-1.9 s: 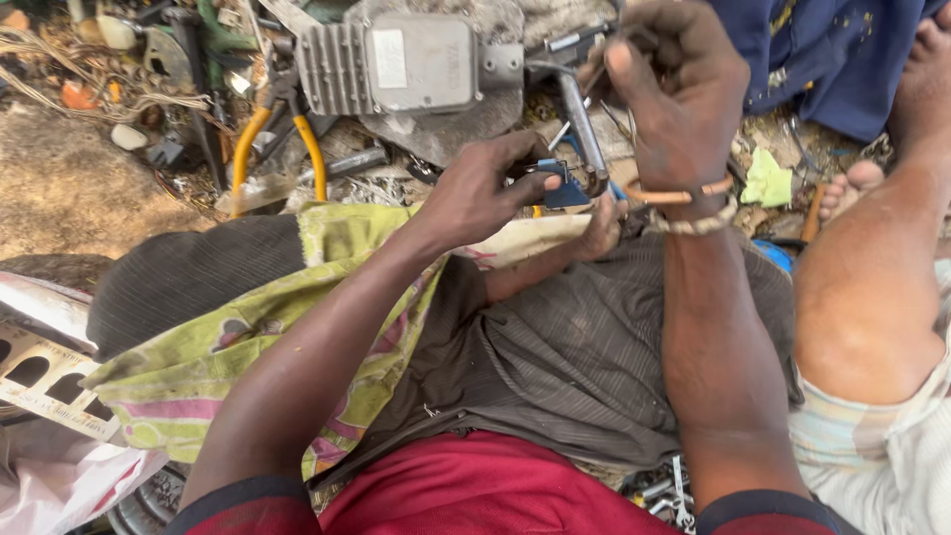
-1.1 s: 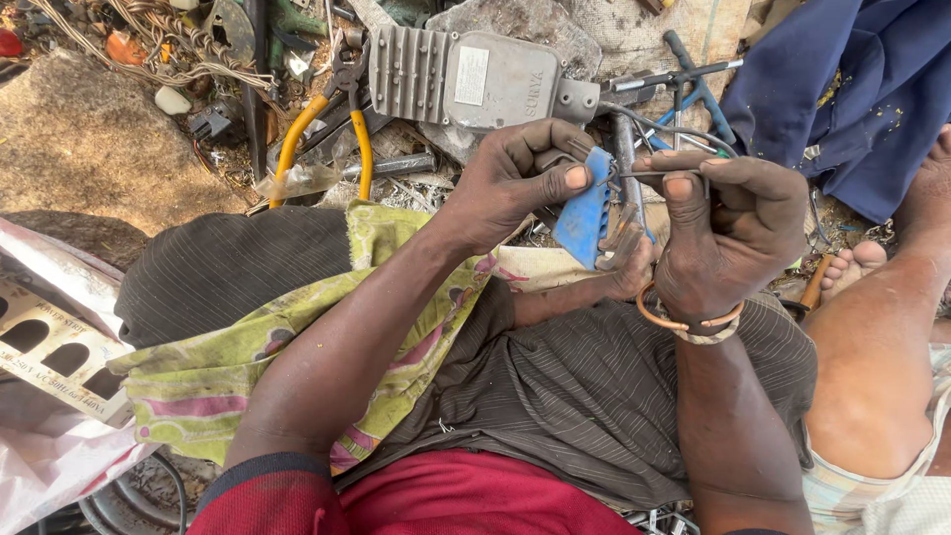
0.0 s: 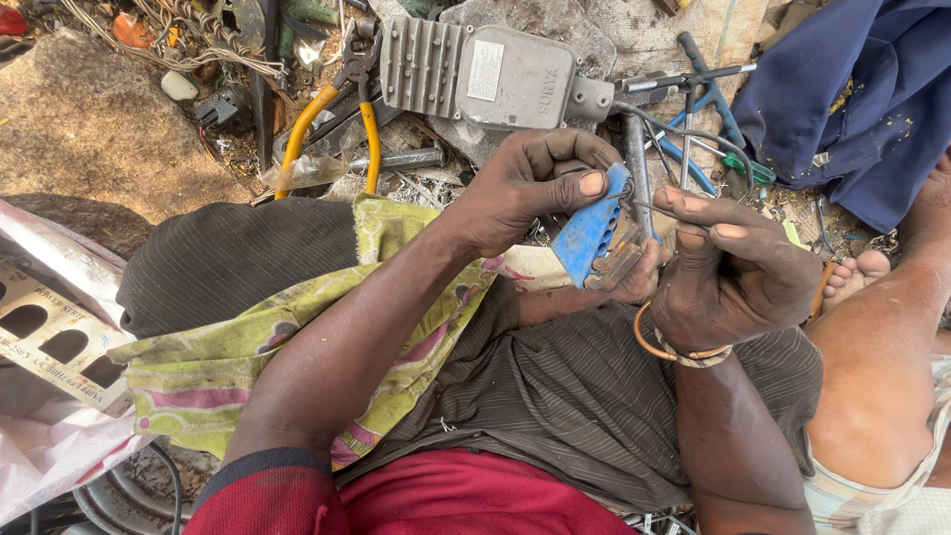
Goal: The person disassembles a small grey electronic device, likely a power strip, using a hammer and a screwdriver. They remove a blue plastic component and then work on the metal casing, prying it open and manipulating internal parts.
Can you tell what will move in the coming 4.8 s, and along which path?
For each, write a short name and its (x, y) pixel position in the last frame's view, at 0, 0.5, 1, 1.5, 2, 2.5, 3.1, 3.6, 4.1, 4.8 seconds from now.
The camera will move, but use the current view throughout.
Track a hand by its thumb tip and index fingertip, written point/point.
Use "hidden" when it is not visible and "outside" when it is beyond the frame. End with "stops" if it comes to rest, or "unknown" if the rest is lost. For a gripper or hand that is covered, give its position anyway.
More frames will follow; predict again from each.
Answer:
blue hex key holder with keys: (591, 227) (593, 232) (602, 221) (597, 197) (620, 181) (608, 174) (595, 171) (607, 158) (621, 154) (605, 163)
thin hex key: (651, 208) (649, 205) (661, 194) (646, 170) (673, 146) (655, 142) hidden hidden hidden hidden
left hand: (599, 186)/(618, 169) (603, 190)/(620, 174) (606, 181)/(616, 165) (591, 159)/(602, 146) (606, 171)/(623, 123) (598, 159)/(608, 127) (555, 130)/(588, 135) (583, 128)/(611, 107) (599, 144)/(609, 108) (591, 132)/(606, 118)
right hand: (688, 224)/(733, 223) (686, 229)/(724, 229) (662, 203)/(695, 207) (671, 180)/(678, 167) (699, 163)/(701, 153) (680, 159)/(679, 148) (668, 166)/(680, 151) (692, 149)/(685, 120) (670, 148)/(680, 119) (694, 161)/(669, 136)

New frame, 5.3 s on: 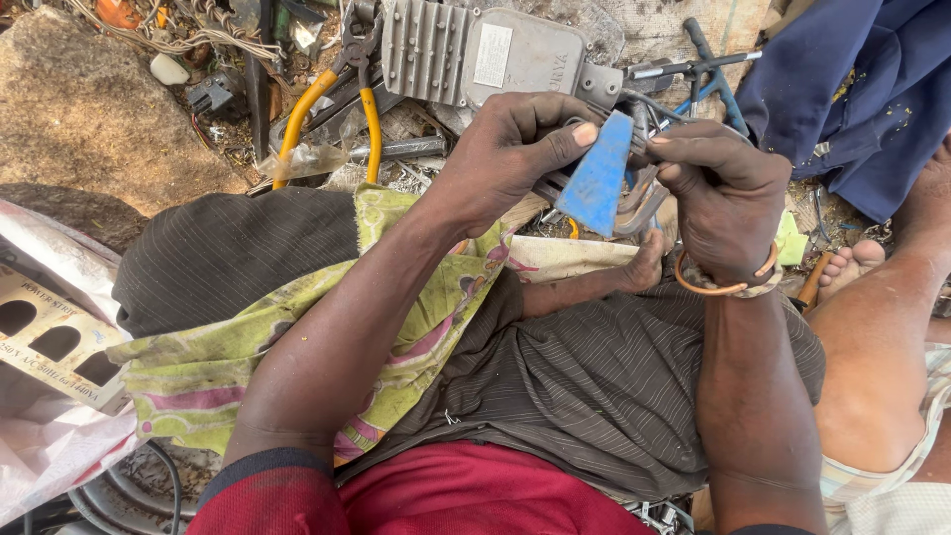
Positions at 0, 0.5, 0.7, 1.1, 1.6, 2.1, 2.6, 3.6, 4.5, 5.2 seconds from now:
blue hex key holder with keys: (599, 177) (593, 186) (597, 169) (601, 137) (553, 201) (546, 185) stops
thin hex key: hidden hidden (595, 117) (575, 94) (555, 85) (605, 110) (595, 111) hidden hidden hidden
left hand: (591, 134)/(606, 131) (595, 149)/(610, 143) (588, 130)/(584, 126) (552, 88)/(550, 94) (532, 79)/(541, 59) (562, 93)/(569, 19) (551, 125)/(577, 17) (552, 119)/(577, 5) (538, 123)/outside (558, 116)/(590, 9)
right hand: (657, 172)/(662, 148) (651, 165)/(645, 147) (681, 138)/(634, 140) (614, 152)/(627, 116) (568, 192)/(582, 161) (610, 122)/(613, 95) (598, 119)/(602, 104) (636, 131)/(641, 132) (598, 134)/(594, 88) (624, 93)/(628, 75)

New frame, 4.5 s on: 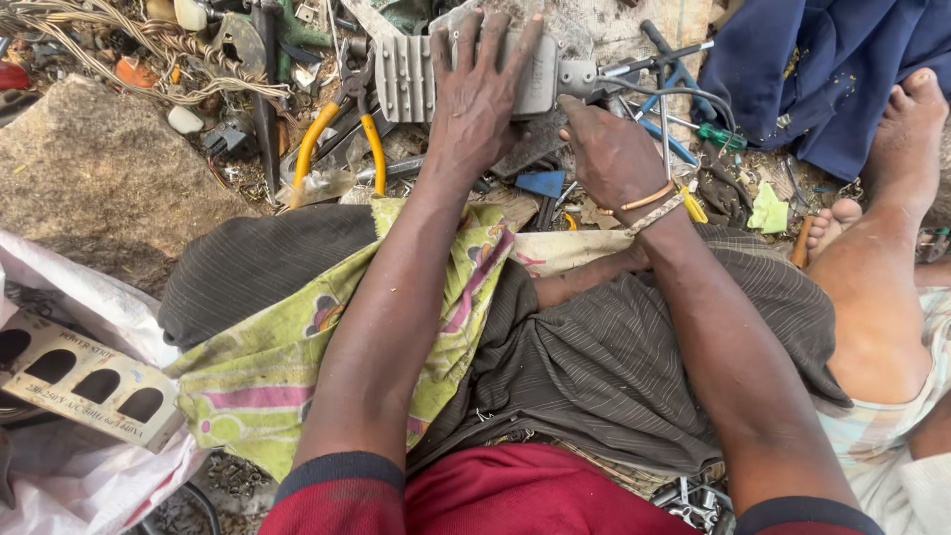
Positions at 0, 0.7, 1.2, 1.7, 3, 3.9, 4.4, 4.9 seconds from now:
left hand: (520, 134)/(538, 6) (539, 125)/(554, 24) (511, 138)/(489, 6) (511, 132)/(495, 6) (502, 126)/(483, 6) (474, 122)/(463, 11) (446, 142)/(442, 86) (504, 219)/(475, 208)
right hand: (578, 134)/(569, 93) (597, 95)/(598, 78) (575, 72)/(581, 51) (585, 134)/(604, 120) (523, 122)/(565, 105) (478, 146)/(512, 102) (471, 114)/(518, 48) (492, 125)/(528, 113)

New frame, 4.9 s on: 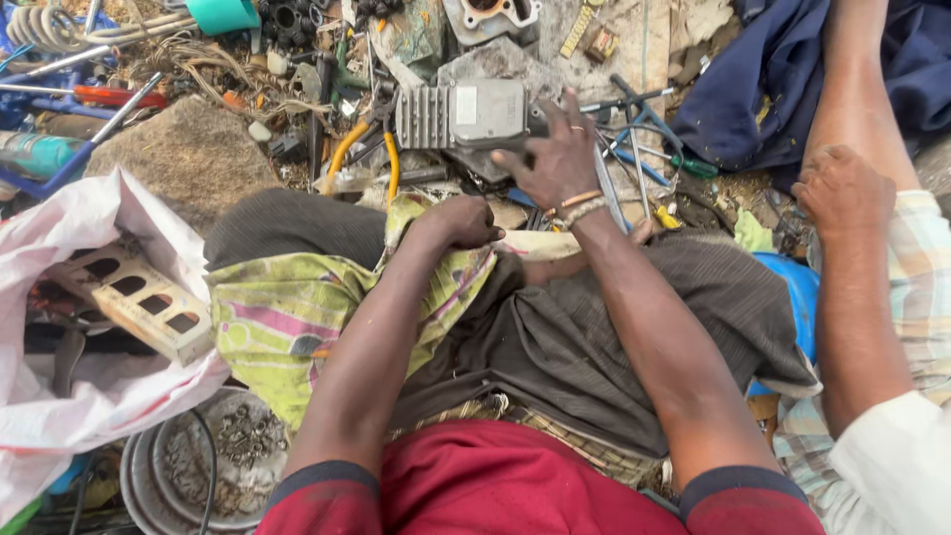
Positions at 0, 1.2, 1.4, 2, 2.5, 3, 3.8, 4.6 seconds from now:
thin hex key: hidden hidden hidden hidden hidden (557, 129) (575, 118) hidden
left hand: (506, 242)/(483, 235) (517, 168)/(534, 142) (517, 166)/(524, 149) (515, 165)/(519, 142) (521, 166)/(516, 145) (527, 164)/(523, 134) (522, 171)/(519, 140) (522, 168)/(517, 140)
right hand: (493, 156)/(527, 152) (557, 125)/(555, 137) (549, 146)/(553, 153) (547, 141)/(551, 141) (592, 114)/(584, 98) (565, 118)/(554, 117) (565, 115)/(563, 99) (545, 127)/(537, 124)

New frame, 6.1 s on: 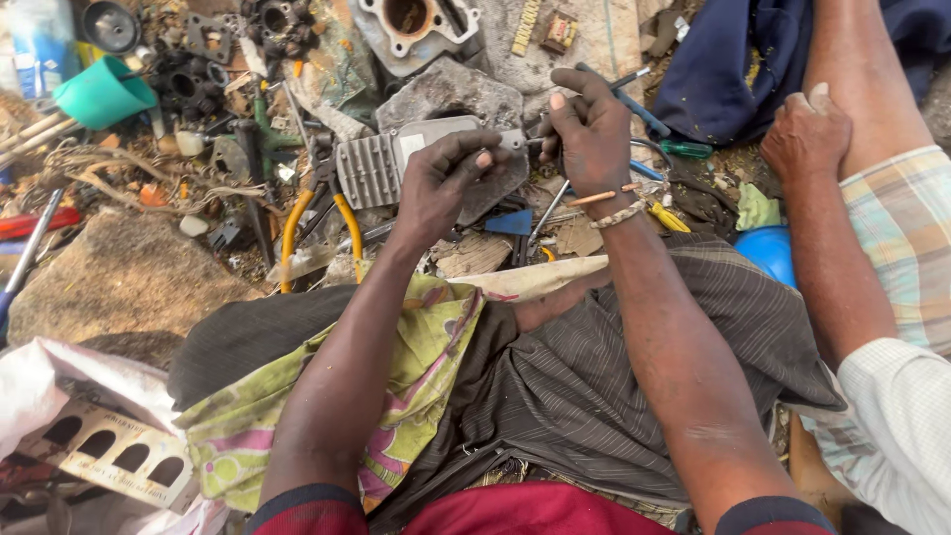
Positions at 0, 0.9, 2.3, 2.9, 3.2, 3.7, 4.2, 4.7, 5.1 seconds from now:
thin hex key: (535, 140) (571, 98) hidden hidden hidden hidden hidden (528, 91) (522, 107)
grey finned metal device: (419, 160) (419, 160) (436, 164) (434, 167) (430, 170) (436, 167) (442, 163) (445, 163) (435, 163)
right hand: (553, 95)/(552, 75) (580, 69)/(575, 59) (520, 133)/(519, 121) (527, 139)/(521, 124) (537, 148)/(525, 129) (552, 127)/(528, 113) (529, 112)/(541, 107) (534, 117)/(527, 98) (535, 105)/(537, 94)

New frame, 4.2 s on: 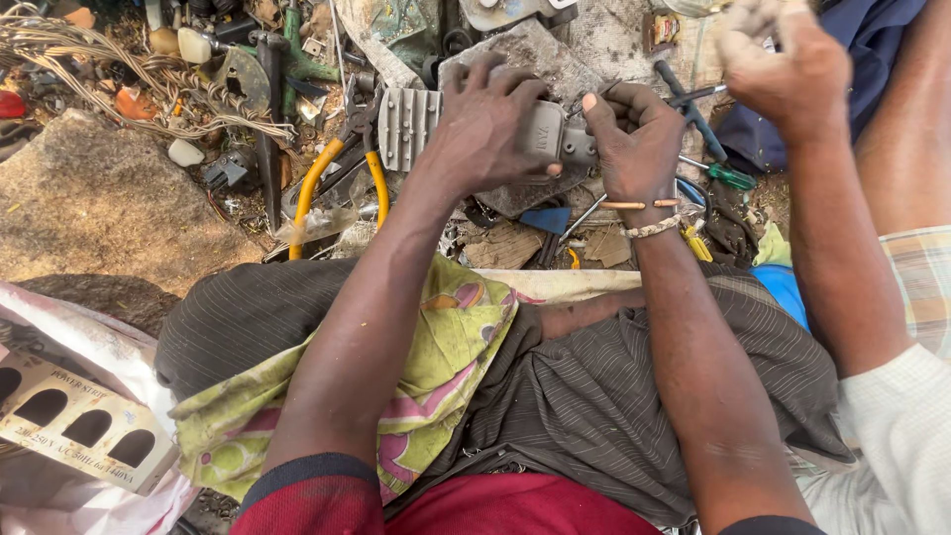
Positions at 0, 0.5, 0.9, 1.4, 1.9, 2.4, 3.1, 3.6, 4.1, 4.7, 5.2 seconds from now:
thin hex key: hidden (596, 77) (591, 97) (579, 117) (578, 114) (576, 117) (588, 119) (583, 125) (581, 129) (579, 130) (581, 116)
left hand: (557, 169)/(546, 86) (557, 142)/(561, 68) (575, 106)/(561, 99) (564, 94)/(566, 82) (562, 119)/(573, 102) (562, 123)/(575, 103) (568, 122)/(586, 102) (566, 128)/(584, 110) (568, 132)/(584, 112) (561, 137)/(580, 115) (563, 121)/(581, 101)
right hand: (587, 99)/(598, 96) (595, 108)/(594, 86) (605, 98)/(610, 85) (592, 123)/(592, 112) (583, 123)/(590, 111) (589, 131)/(587, 114) (596, 144)/(598, 124) (593, 147)/(593, 128) (579, 148)/(580, 151) (583, 148)/(587, 146) (595, 137)/(592, 120)

